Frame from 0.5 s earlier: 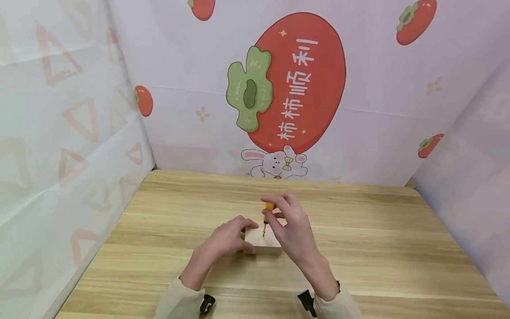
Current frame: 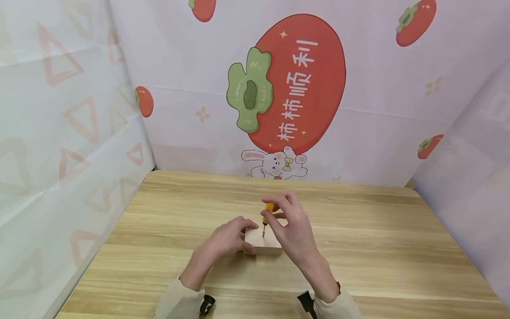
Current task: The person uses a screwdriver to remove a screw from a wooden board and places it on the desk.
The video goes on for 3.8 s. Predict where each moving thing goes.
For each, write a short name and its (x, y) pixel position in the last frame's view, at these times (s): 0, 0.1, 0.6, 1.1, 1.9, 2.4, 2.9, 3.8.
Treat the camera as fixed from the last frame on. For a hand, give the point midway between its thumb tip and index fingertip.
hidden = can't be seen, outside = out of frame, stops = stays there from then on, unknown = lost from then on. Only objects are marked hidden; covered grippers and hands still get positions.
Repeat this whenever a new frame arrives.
small yellow-handled screwdriver: (268, 214) (268, 215) (269, 215) (270, 216) (281, 220) (301, 227) (317, 231) (318, 248)
left hand: (257, 241) (257, 241) (257, 241) (257, 241) (257, 242) (265, 236) (267, 238) (267, 232)
right hand: (262, 209) (263, 209) (264, 209) (264, 213) (283, 222) (302, 233) (315, 238) (317, 259)

